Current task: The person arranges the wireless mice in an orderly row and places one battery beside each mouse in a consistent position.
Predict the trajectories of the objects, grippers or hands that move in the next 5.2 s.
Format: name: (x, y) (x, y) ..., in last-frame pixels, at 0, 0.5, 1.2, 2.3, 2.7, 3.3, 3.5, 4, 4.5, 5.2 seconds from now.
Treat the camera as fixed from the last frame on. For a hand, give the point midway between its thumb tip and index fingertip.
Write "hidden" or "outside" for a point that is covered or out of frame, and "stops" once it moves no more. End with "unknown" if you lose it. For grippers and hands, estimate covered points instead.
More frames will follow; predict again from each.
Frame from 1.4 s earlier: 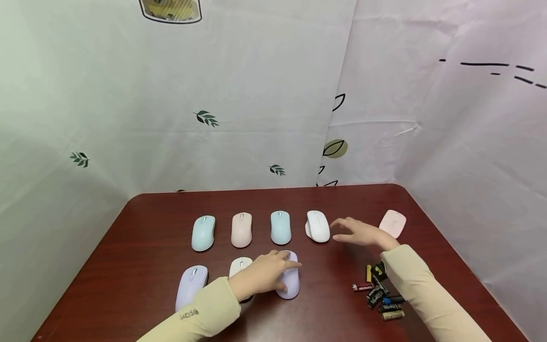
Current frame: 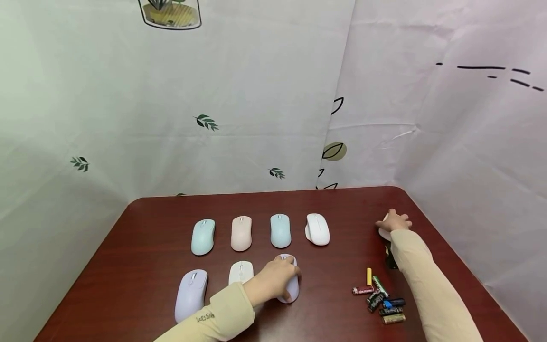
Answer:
flat pink wireless mouse: (388, 228) (388, 228) (366, 227) (330, 259) (330, 270) stops
left hand: (291, 296) (291, 295) (291, 295) (291, 295) (291, 294) (291, 295) (291, 295) (292, 294) (297, 293) (343, 297)
right hand: (385, 222) (385, 222) (357, 218) (314, 255) (314, 268) (313, 269) (312, 269) (326, 256) (345, 255) (368, 234)

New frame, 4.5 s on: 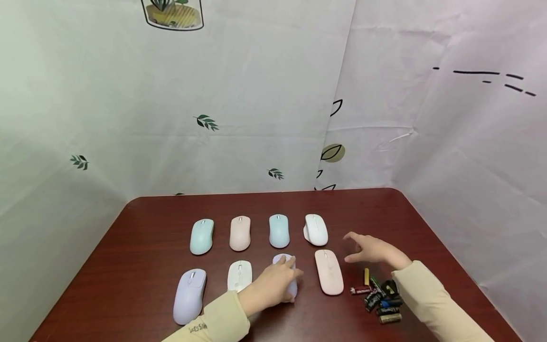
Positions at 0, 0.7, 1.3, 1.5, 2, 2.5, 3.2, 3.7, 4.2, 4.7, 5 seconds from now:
red battery: (361, 291) (361, 291) hidden hidden hidden (373, 291) hidden hidden hidden (262, 268) (240, 262)
left hand: (296, 292) (341, 296) (365, 299) (367, 301) (365, 302) (365, 312) (352, 321) (329, 300) (299, 287) (257, 272) (235, 265)
right hand: (343, 254) (366, 235) (371, 228) (370, 229) (369, 230) (368, 234) (356, 231) (343, 232) (329, 240) (311, 249) (300, 253)

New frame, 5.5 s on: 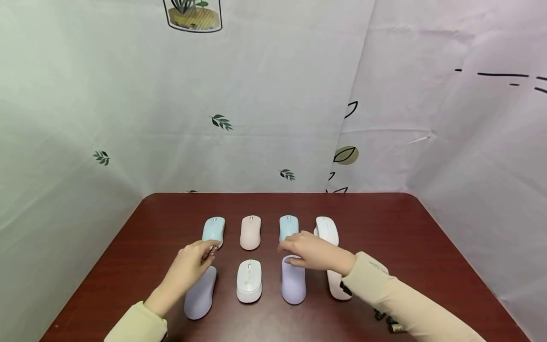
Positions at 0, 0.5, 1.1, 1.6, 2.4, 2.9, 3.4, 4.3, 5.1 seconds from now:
red battery: (213, 250) (194, 245) (190, 240) (193, 238) (199, 229) (202, 229) hidden hidden hidden
left hand: (210, 253) (191, 248) (184, 243) (188, 241) (193, 231) (195, 231) (196, 235) (196, 229) (194, 228)
right hand: (280, 260) (244, 252) (218, 243) (205, 239) (203, 236) (203, 237) (202, 239) (199, 239) (192, 222)

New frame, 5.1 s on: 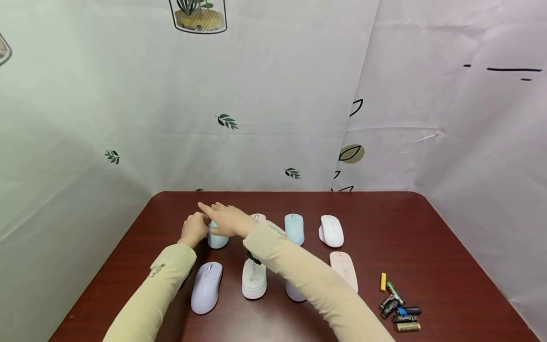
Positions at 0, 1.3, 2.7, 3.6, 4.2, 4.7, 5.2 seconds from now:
left hand: (201, 225) (268, 224) (365, 280) (390, 288) (381, 294) stops
right hand: (198, 219) (270, 242) (398, 225) (404, 228) (403, 228) (401, 231) (397, 231)

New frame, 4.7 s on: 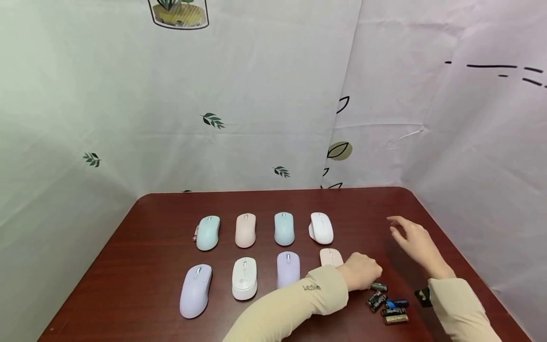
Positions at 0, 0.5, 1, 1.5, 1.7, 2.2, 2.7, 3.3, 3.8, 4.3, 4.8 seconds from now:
green and silver battery: (379, 287) (376, 284) (374, 270) (351, 251) (342, 244) (320, 226) (282, 217) (245, 215) (234, 216) (231, 218) hidden
left hand: (369, 287) (369, 288) (378, 277) (368, 262) (362, 251) (322, 229) (283, 219) (244, 215) (232, 218) (227, 219) (226, 226)
right hand: (389, 226) (385, 227) (384, 226) (375, 223) (370, 226) (349, 228) (324, 228) (274, 229) (246, 227) (235, 226) (232, 234)

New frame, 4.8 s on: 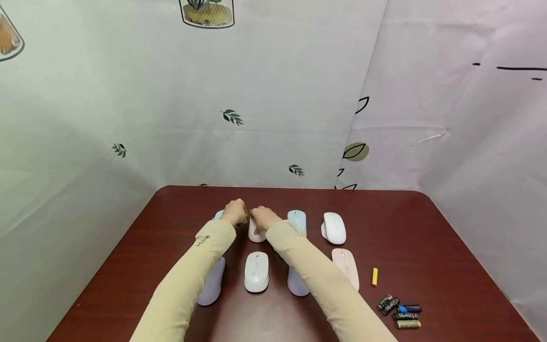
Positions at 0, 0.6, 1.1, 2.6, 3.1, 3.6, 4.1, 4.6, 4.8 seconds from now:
left hand: (241, 221) (241, 217) (242, 217) (243, 218) (246, 218) (262, 218) (290, 230) (323, 246) (341, 260)
right hand: (247, 228) (247, 228) (248, 227) (247, 229) (246, 224) (264, 225) (305, 230) (332, 221) (347, 218)

